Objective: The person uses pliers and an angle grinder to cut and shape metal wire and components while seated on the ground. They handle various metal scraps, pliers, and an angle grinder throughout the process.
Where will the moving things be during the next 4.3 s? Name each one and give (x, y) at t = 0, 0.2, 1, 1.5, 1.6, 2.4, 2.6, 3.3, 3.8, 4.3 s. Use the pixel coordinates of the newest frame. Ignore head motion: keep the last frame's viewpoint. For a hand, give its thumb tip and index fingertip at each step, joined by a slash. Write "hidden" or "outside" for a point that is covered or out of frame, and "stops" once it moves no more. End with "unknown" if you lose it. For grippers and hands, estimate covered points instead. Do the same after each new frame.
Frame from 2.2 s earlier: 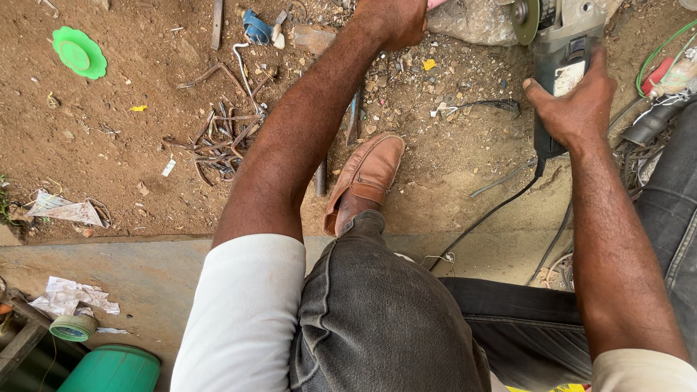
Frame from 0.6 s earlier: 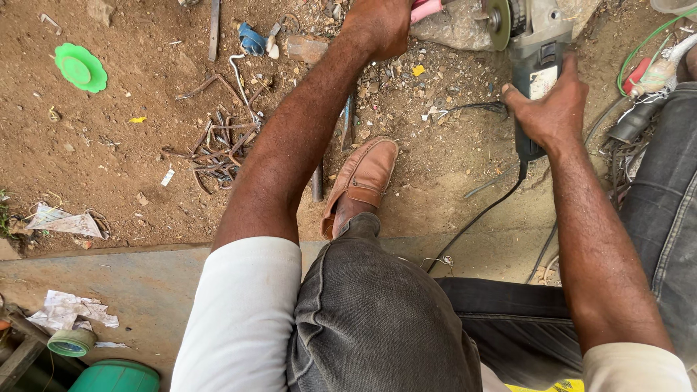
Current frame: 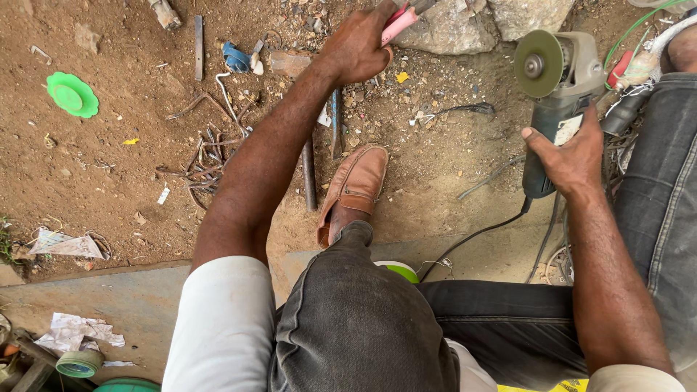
angle grinder: (559, 107) (562, 109) (554, 111) (551, 114) (549, 112) (544, 114) (544, 113) (544, 114) (539, 116) (536, 116)
pink-handled pliers: (405, 17) (400, 29) (399, 14) (376, 21) (385, 46) (416, 58) (414, 50) (391, 52) (387, 72) (388, 82)
short rusty metal rod: hidden (443, 16) hidden hidden hidden hidden hidden hidden hidden (397, 58)
left hand: (381, 51)/(392, 11) (375, 61)/(380, 31) (368, 49)/(365, 20) (355, 62)/(353, 34) (371, 85)/(374, 53) (425, 94)/(421, 87) (420, 82)/(419, 74) (364, 61)/(342, 61) (360, 104)/(352, 79) (368, 112)/(354, 91)
right hand: (525, 132)/(564, 101) (530, 132)/(567, 104) (525, 134)/(560, 109) (522, 135)/(557, 109) (521, 135)/(557, 107) (516, 134)/(551, 110) (515, 134)/(549, 107) (519, 136)/(547, 110) (514, 137)/(544, 109) (511, 138)/(540, 110)

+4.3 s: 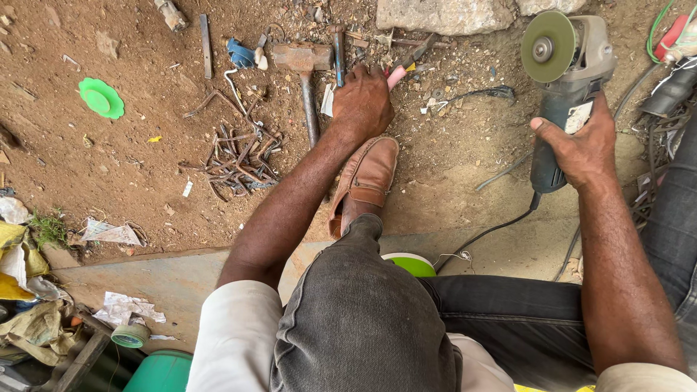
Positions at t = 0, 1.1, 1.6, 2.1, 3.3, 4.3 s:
angle grinder: (565, 98) (567, 94) (573, 93) (567, 95) (563, 98) (583, 104)
pink-handled pliers: (403, 69) hidden (428, 10) hidden (398, 6) (390, 66)
short rusty metal rod: (412, 42) hidden (451, 18) hidden (453, 45) (453, 45)
left hand: (383, 101)/(369, 80) (382, 22)/(389, 7) (391, 4)/(379, 4) unknown

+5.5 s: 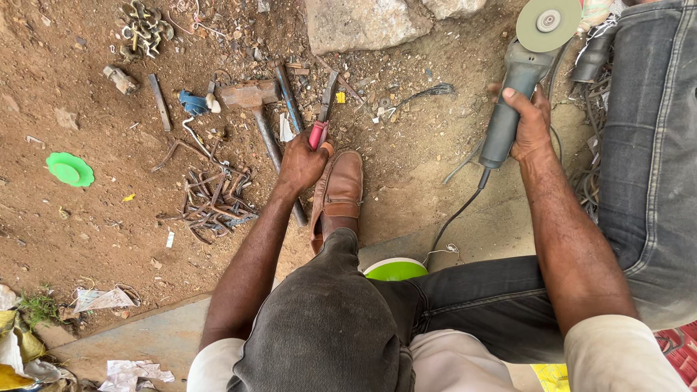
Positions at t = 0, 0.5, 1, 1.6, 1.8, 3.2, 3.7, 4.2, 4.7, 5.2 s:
angle grinder: (523, 76) (518, 69) (501, 67) (501, 67) (501, 67) (501, 67) (500, 69) (515, 90) (406, 119) (414, 125)
pink-handled pliers: (321, 120) (328, 121) (352, 129) (358, 133) (360, 132) (363, 127) (343, 122) (368, 114) (379, 141) (384, 141)
short rusty metal rod: (342, 81) (342, 81) (379, 91) (389, 100) (389, 102) (400, 111) (366, 85) (362, 63) (363, 96) (372, 98)
left hand: (329, 143)/(321, 137) (331, 150)/(324, 134) (342, 158)/(339, 131) (347, 160)/(347, 124) (347, 160)/(348, 125) (360, 146)/(349, 133) (364, 140)/(354, 143) (395, 135)/(395, 127) (408, 168)/(403, 153) (412, 172)/(408, 157)
right hand: (506, 95)/(514, 77) (508, 93)/(524, 79) (473, 90)/(470, 91) (407, 114)/(418, 85) (407, 118)/(419, 85) (473, 87)/(491, 70) (496, 90)/(517, 70) (499, 111)/(500, 95) (441, 125)/(450, 91) (495, 111)/(443, 103)

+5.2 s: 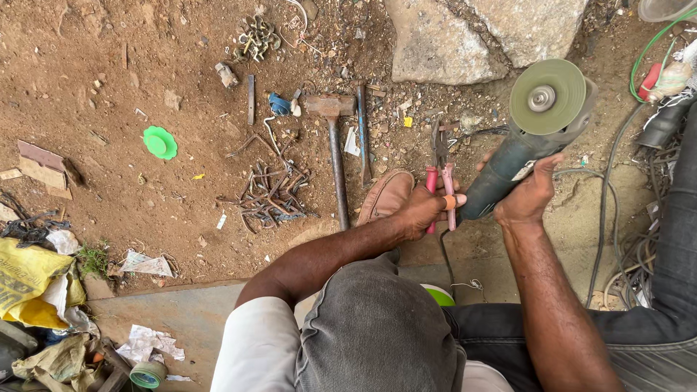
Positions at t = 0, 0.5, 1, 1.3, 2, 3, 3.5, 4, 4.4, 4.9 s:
angle grinder: (525, 144) (556, 134) (539, 127) (534, 115) (515, 109) (501, 120) (500, 114) (500, 115) (494, 119) (492, 124)
pink-handled pliers: (440, 168) (411, 98) (425, 57) (428, 58) stops
short rusty metal rod: (449, 124) (454, 66) (471, 41) (473, 46) (475, 52) (476, 54) (474, 55) (476, 56) stops
left hand: (463, 200)/(459, 186) (416, 124)/(403, 113) (416, 84)/(404, 71) (418, 78)/(403, 62) (419, 77)/(403, 59) (408, 81)/(400, 65) (412, 81)/(402, 72) (426, 67)/(411, 69) (414, 76)/(414, 66) (414, 82)/(417, 71)
right hand: (563, 155)/(510, 140) (537, 156)/(549, 133) (527, 150)/(550, 125) (520, 132)/(555, 113) (512, 121)/(551, 100) (517, 127)/(554, 105) (518, 124)/(555, 96) (521, 123)/(557, 96) (520, 126)/(554, 100) (518, 130)/(555, 103)

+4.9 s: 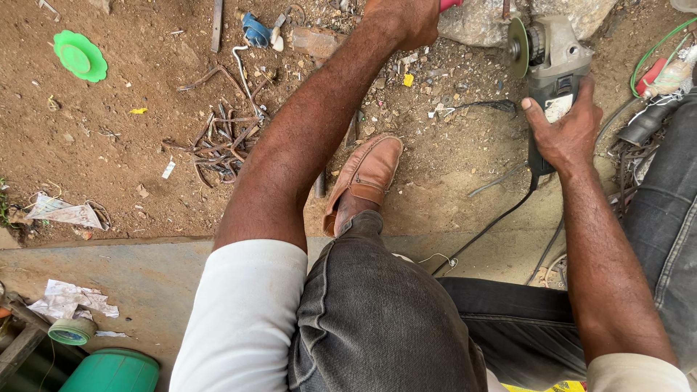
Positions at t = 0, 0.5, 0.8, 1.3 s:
left hand: (425, 31)/(430, 17) (426, 20)/(418, 22) (425, 16)/(418, 23) (423, 26)/(440, 9)

